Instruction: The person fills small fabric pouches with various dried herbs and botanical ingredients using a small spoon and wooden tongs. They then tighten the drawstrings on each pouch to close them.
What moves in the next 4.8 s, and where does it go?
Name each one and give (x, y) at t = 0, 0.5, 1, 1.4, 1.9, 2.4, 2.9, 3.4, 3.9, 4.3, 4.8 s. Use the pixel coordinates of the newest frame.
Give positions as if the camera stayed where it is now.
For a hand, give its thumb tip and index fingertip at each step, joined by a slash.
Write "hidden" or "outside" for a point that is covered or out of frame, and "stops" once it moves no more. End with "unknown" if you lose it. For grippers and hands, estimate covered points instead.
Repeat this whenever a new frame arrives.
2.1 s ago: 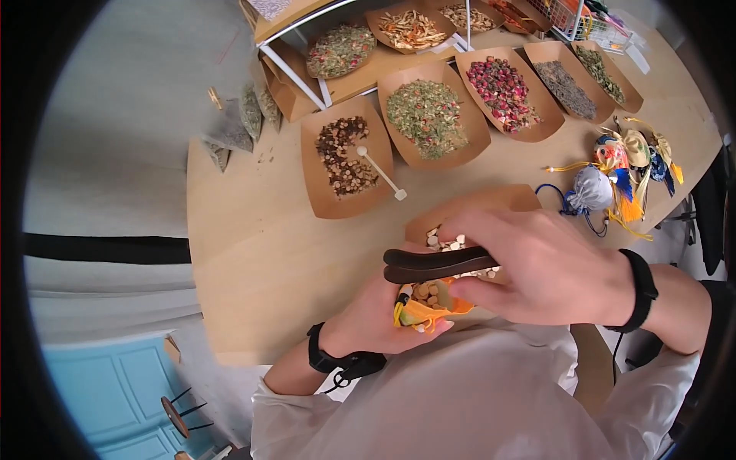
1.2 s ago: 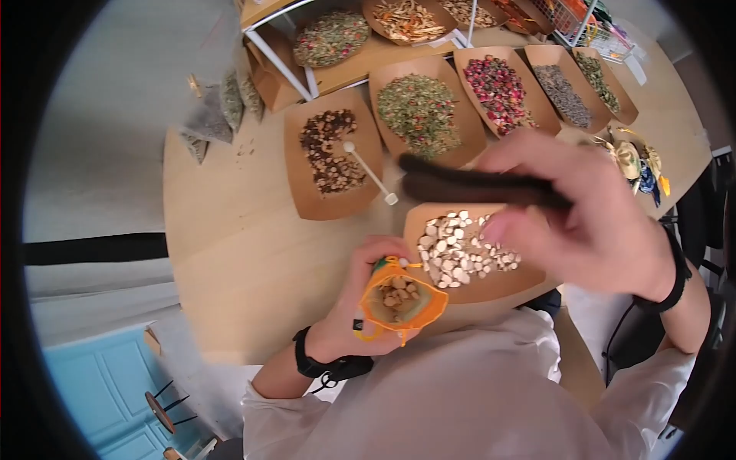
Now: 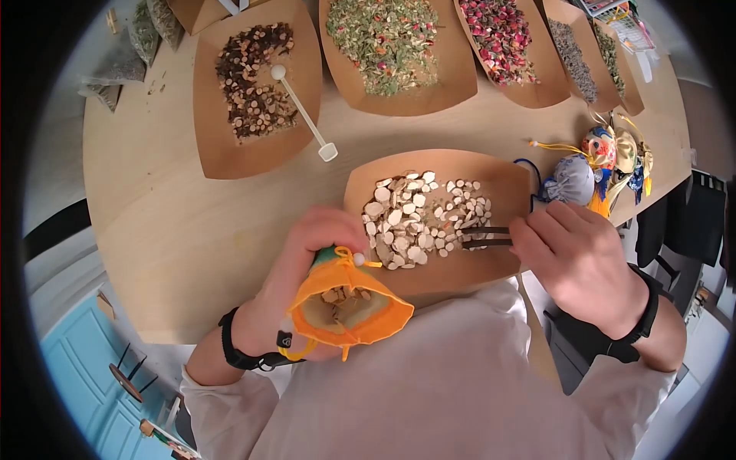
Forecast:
orange drawstring pouch: (348, 302) (353, 306) (360, 303) (355, 299) (358, 302) (358, 304) (360, 302) (356, 300) stops
dark wooden tongs: (499, 237) (509, 247) (544, 231) (521, 241) (514, 244) (474, 251) (473, 236) (474, 233) (498, 259) (468, 237) (476, 298)
left hand: (378, 325)/(353, 251) (368, 332)/(364, 251) (366, 332)/(367, 247) (369, 329)/(365, 248) (371, 327)/(366, 249) (364, 334)/(367, 248) (370, 329)/(366, 247) (371, 322)/(368, 247) stops
right hand: (528, 255)/(528, 234) (538, 263)/(542, 243) (564, 254)/(572, 219) (550, 258)/(552, 242) (542, 263)/(543, 233) (518, 269)/(504, 245) (517, 261)/(505, 230) (516, 261)/(510, 236) (513, 289)/(523, 248) (509, 258)/(501, 235) (508, 303)/(518, 275)

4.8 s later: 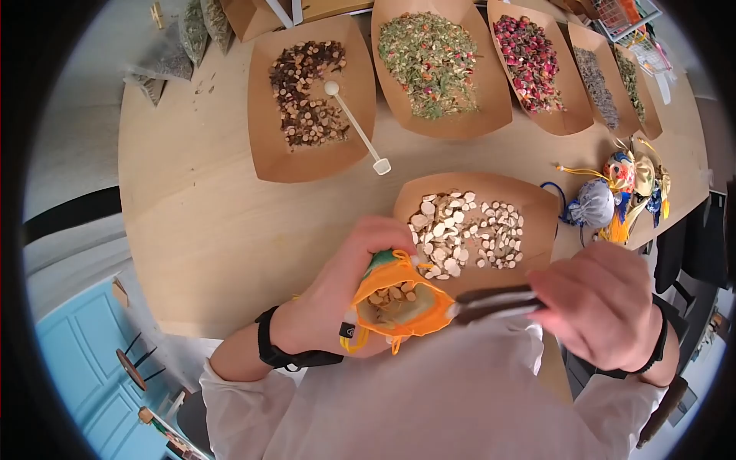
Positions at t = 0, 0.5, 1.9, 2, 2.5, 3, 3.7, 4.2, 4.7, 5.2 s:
dark wooden tongs: (506, 302) (504, 238) (536, 265) (526, 254) (511, 244) (525, 310) (497, 255) (518, 316) (507, 245) (497, 250)
right hand: (533, 309)/(543, 281) (538, 258)/(536, 240) (546, 295)/(565, 256) (546, 277)/(555, 247) (545, 269)/(543, 250) (536, 325)/(559, 288) (530, 275)/(528, 260) (541, 321)/(556, 288) (523, 258)/(533, 245) (515, 262)/(527, 248)

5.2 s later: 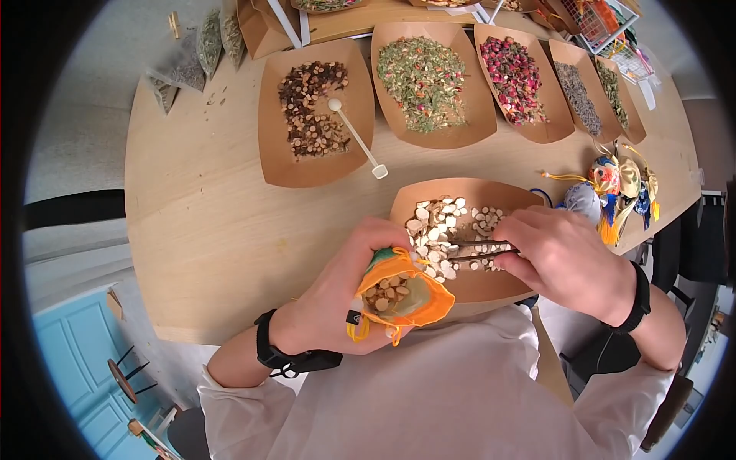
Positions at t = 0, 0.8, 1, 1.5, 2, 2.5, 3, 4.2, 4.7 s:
dark wooden tongs: (488, 250) (513, 245) (500, 299) (488, 274) (483, 258) (505, 242) (504, 278) (497, 230) (502, 216)
right hand: (506, 261)/(516, 245) (533, 257)/(541, 241) (520, 304)/(537, 272) (511, 287)/(519, 275) (515, 277)/(512, 260) (532, 265)/(537, 250) (526, 296)/(539, 261) (516, 241)/(526, 230) (531, 241)/(538, 217)

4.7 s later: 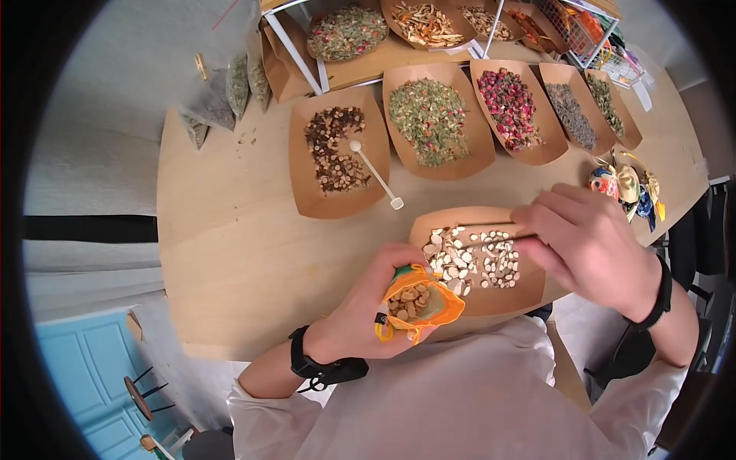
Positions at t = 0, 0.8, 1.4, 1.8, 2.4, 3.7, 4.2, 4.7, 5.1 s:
dark wooden tongs: (499, 232) (460, 230) (472, 299) (506, 226) (496, 236) (492, 264) (463, 237) (466, 231) (479, 290)
right hand: (526, 251)/(529, 230) (501, 237)/(497, 226) (509, 299)/(509, 270) (528, 236)/(535, 221) (510, 246)/(517, 232) (521, 282)/(528, 258) (500, 247)/(499, 236) (503, 243)/(503, 230) (515, 292)/(518, 262)

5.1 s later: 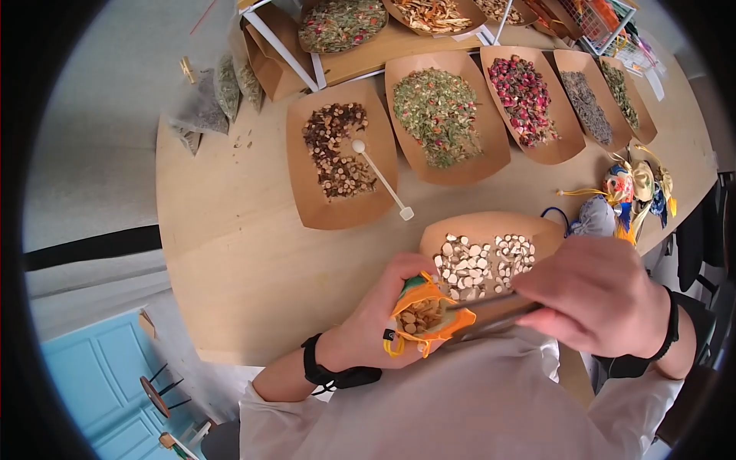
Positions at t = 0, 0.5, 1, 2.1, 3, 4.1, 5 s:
orange drawstring pouch: (428, 312) (422, 306) (420, 304) (410, 298) (412, 297) (415, 299) hidden
dark wooden tongs: (492, 314) (515, 248) (493, 277) (494, 326) (492, 278) (524, 291) (498, 275)
left hand: (440, 333)/(434, 275) (439, 332)/(434, 276) (439, 330)/(430, 274) (436, 317)/(416, 266) stops
right hand: (529, 316)/(533, 289) (531, 260)/(543, 249) (514, 283)/(533, 278) (533, 335)/(538, 320) (512, 289)/(526, 281) (547, 298)/(554, 292) (534, 273)/(529, 266)

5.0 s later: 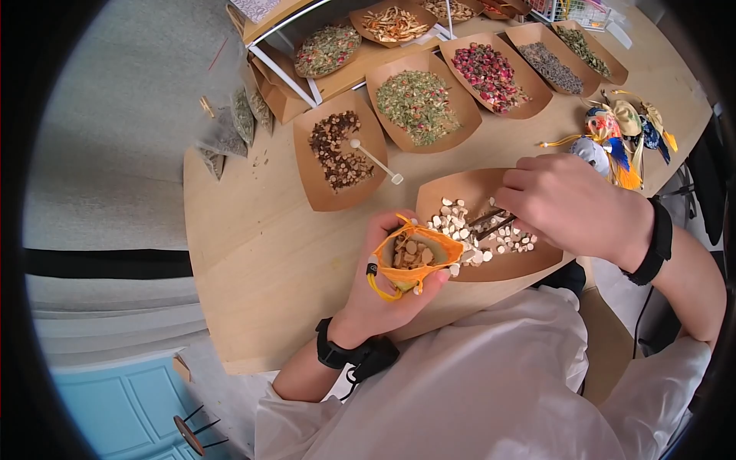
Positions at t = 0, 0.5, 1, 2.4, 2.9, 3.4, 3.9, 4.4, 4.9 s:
dark wooden tongs: (495, 221) (490, 210) (494, 238) (514, 215) (497, 232) (509, 217) (497, 216) (521, 230) (498, 233)
right hand: (529, 210)/(522, 204) (531, 212)/(524, 205) (533, 247)/(531, 238) (535, 225)/(540, 214) (521, 244)/(526, 231) (533, 233)/(540, 220) (525, 239)/(532, 217) (547, 238)/(557, 226) (532, 233)/(533, 226)

